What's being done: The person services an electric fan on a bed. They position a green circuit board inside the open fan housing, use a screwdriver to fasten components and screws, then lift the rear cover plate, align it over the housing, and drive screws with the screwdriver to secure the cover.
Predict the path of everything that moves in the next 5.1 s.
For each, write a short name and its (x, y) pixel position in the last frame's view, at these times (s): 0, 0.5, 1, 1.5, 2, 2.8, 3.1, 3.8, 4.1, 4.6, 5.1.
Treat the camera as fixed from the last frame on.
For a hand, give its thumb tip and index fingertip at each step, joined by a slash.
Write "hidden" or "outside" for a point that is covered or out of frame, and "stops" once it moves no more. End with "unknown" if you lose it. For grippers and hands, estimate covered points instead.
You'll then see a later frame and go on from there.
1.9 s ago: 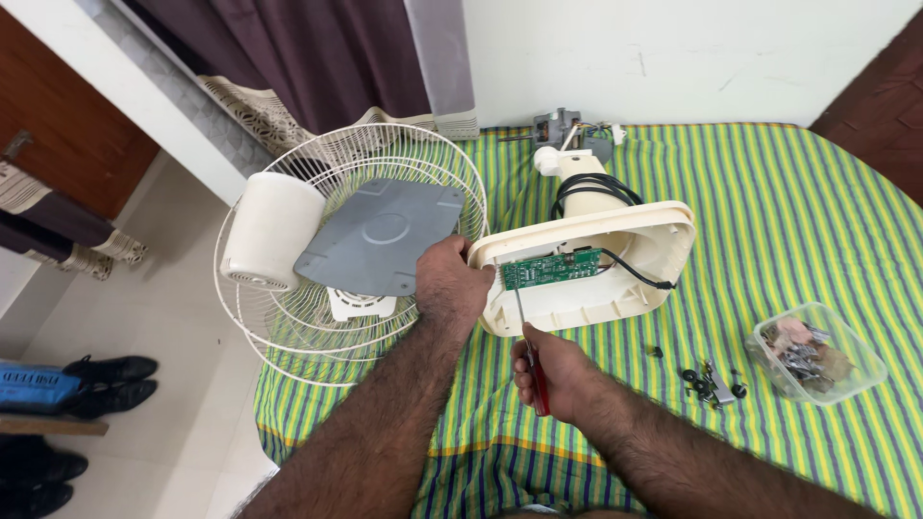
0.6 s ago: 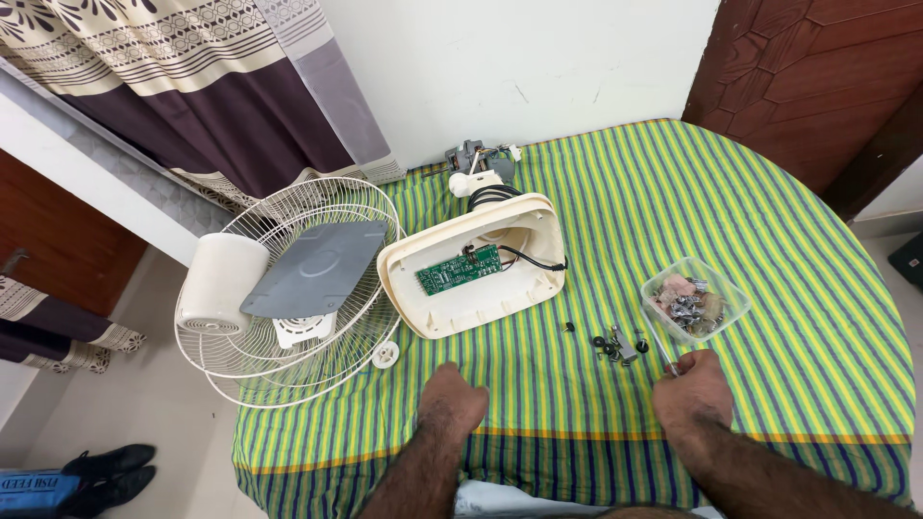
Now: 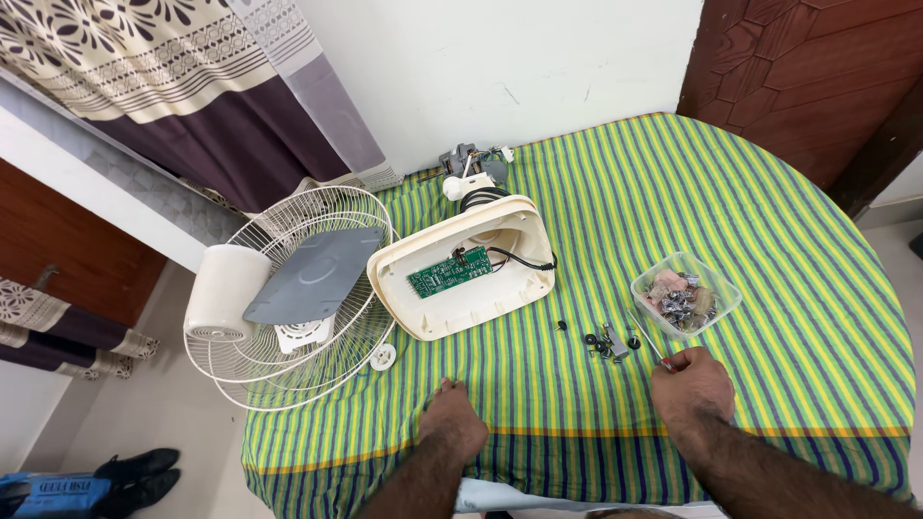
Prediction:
red-handled screwdriver: (668, 366) (652, 360) (625, 350) stops
gray cover plate: (316, 274) (316, 274) (316, 274) (316, 274) (327, 270) (326, 263) (316, 234) (359, 207) (396, 191) (507, 111) (505, 140)
left hand: (470, 424)/(455, 387) (480, 355)/(465, 348) (382, 306)/(369, 306) (364, 299)/(342, 289) (360, 303)/(349, 290) (353, 303)/(345, 293) (342, 291)/(332, 281) (336, 234)/(326, 210) (351, 208)/(352, 184) (401, 151)/(421, 151) (414, 163)/(432, 195)
right hand: (661, 371)/(675, 368) (642, 324)/(653, 323) (486, 297)/(487, 302) (387, 292)/(392, 294) (406, 304)/(411, 306) (436, 306)/(441, 308) (438, 287)/(441, 283) (525, 196)/(552, 178) (637, 144)/(593, 144) (666, 105)/(811, 14) (644, 112)/(740, 41)

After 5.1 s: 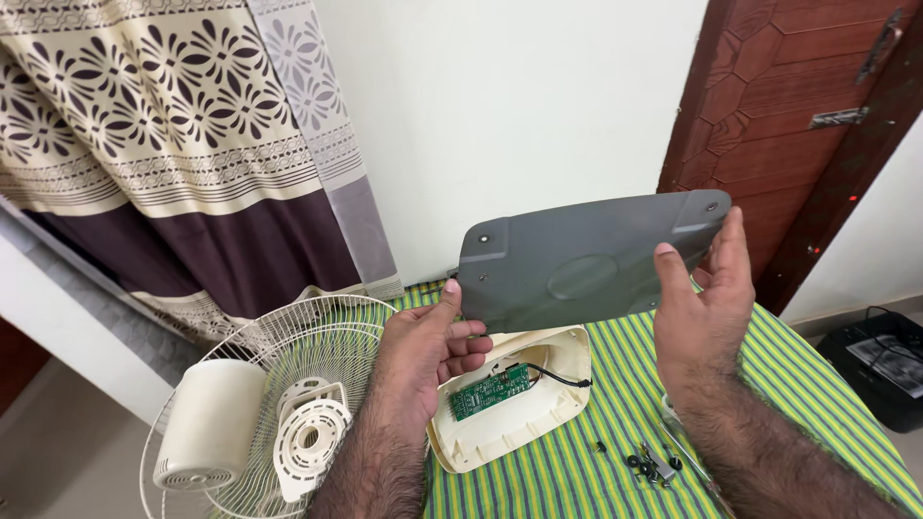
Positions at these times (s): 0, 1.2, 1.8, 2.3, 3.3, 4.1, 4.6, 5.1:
gray cover plate: (586, 270) (584, 278) (629, 240) (632, 247) (536, 394) (526, 406) (517, 406) (512, 402)
left hand: (452, 282)/(455, 313) (451, 301)/(455, 331) (461, 277)/(472, 259) (471, 281)/(475, 251) (455, 400)/(473, 421) (483, 451)/(465, 446) (475, 446)/(451, 450) (477, 423)/(467, 427)
right hand: (666, 253)/(733, 208) (654, 264)/(718, 201) (663, 245)/(821, 196) (680, 253)/(832, 203) (593, 394)/(627, 339) (570, 398)/(601, 341) (559, 397)/(595, 342) (548, 394)/(586, 339)

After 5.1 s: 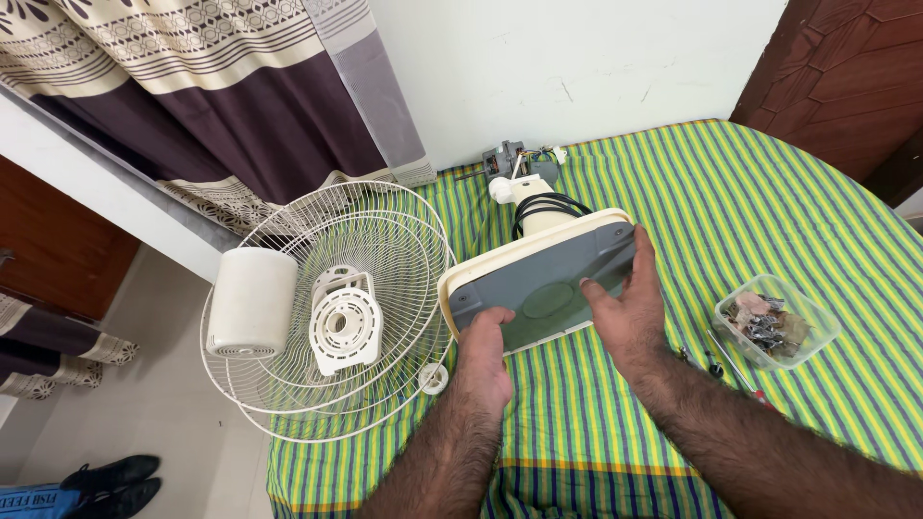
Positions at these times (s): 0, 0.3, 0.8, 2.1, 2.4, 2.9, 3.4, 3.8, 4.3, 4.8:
black rubber foot with screw: (633, 345) (633, 345) (633, 345) (633, 345) (633, 345) (633, 345) (633, 345) (627, 360) (570, 384) (577, 393)
left hand: (508, 310)/(501, 310) (507, 306)/(508, 309) (502, 303)/(494, 313) (488, 312)/(480, 319) (494, 340)/(483, 350) (530, 369)/(519, 377) (534, 371)/(531, 375) (520, 369)/(515, 373) (535, 360)/(560, 384) (560, 368)/(559, 368)
right hand: (585, 286)/(638, 230) (581, 295)/(642, 234) (568, 308)/(640, 248) (533, 336)/(577, 287) (546, 351)/(576, 311) (622, 377)/(631, 363) (612, 353)/(637, 326) (602, 357)/(607, 343) (558, 379)/(552, 378) (582, 377)/(586, 367)

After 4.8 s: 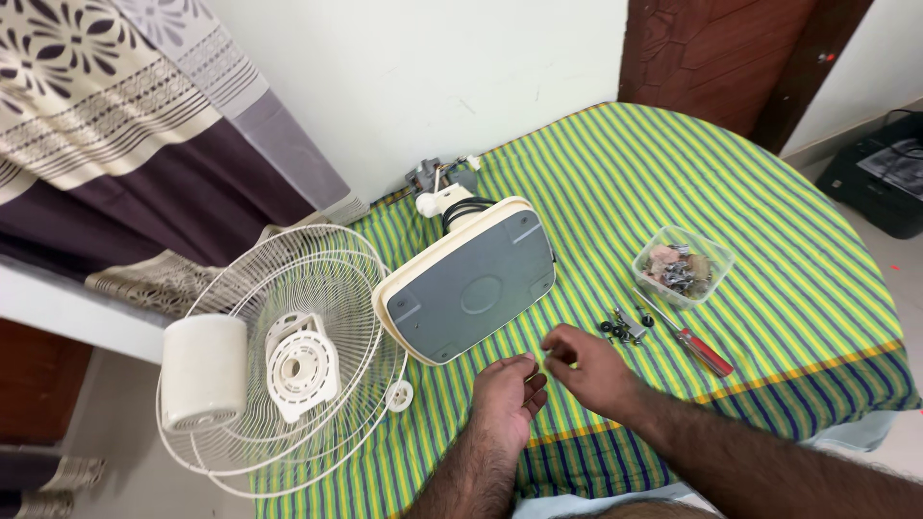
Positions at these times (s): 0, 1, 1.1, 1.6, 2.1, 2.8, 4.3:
red-handled screwdriver: (682, 334) (679, 350) (680, 354) (680, 357) (627, 336) (582, 325) (585, 292)
black rubber foot with screw: (532, 371) (540, 327) (539, 327) (541, 334) (533, 299) (521, 268) (529, 241)
left hand: (530, 356)/(529, 357) (539, 331)/(537, 327) (539, 328)/(537, 326) (541, 337)/(537, 332) (524, 298)/(528, 298) (513, 263)/(521, 262) (518, 242)/(527, 247)
right hand: (551, 359)/(552, 349) (681, 360)/(684, 350) (678, 362)/(686, 348) (669, 357)/(686, 350) (619, 344)/(627, 331) (580, 332)/(581, 319) (578, 285)/(564, 277)

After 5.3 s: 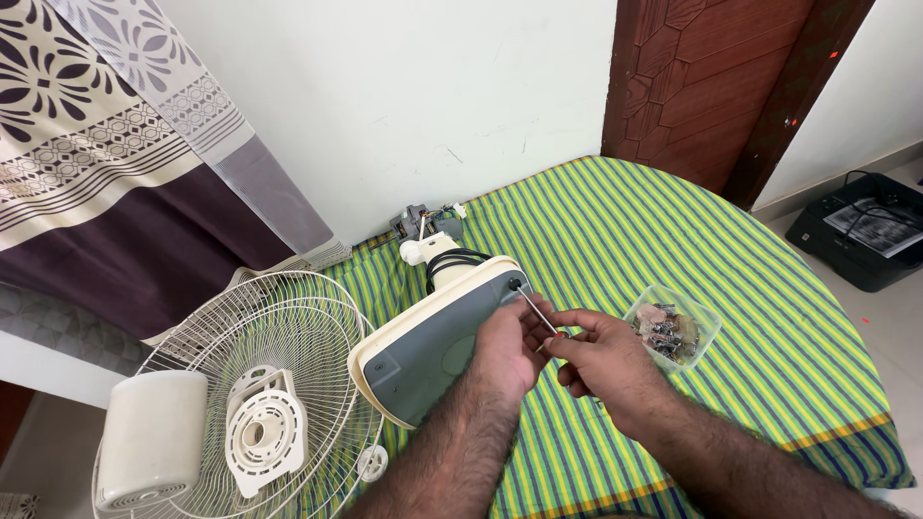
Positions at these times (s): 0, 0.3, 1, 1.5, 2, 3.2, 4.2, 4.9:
left hand: (521, 299)/(536, 299) (527, 305)/(542, 306) (527, 302)/(544, 310) (551, 319)/(563, 318) (557, 308)/(555, 321) (546, 316)/(565, 315) (541, 318)/(553, 320) (543, 320)/(564, 312)
right hand: (548, 342)/(545, 327) (562, 326)/(562, 326) (579, 324)/(579, 330) (589, 318)/(575, 331) (571, 354)/(583, 338) (597, 330)/(571, 332) (588, 329)/(581, 322) (589, 328)/(603, 310)

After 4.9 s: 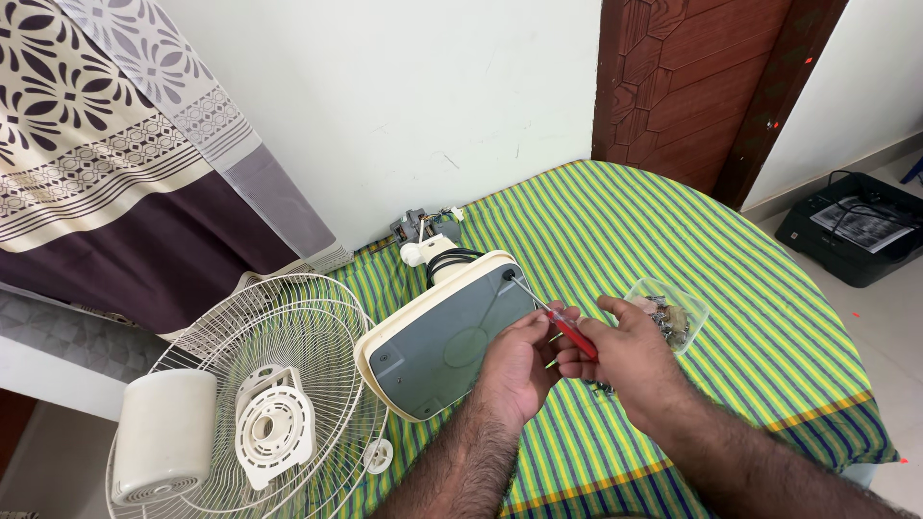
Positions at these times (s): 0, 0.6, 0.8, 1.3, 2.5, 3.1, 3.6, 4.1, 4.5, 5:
left hand: (540, 316)/(560, 307) (541, 297)/(548, 314) (536, 308)/(553, 307) (542, 298)/(541, 311) (545, 305)/(556, 308) (547, 297)/(540, 311) (540, 297)/(548, 304) (546, 297)/(543, 313) (500, 295)/(497, 298) (458, 290)/(432, 280)
right hand: (585, 321)/(598, 305) (574, 322)/(577, 320) (587, 316)/(573, 323) (554, 335)/(575, 320) (581, 312)/(571, 320) (559, 317)/(565, 325) (579, 306)/(563, 312) (561, 326)/(563, 327) (572, 320)/(571, 325) (566, 308)/(565, 322)

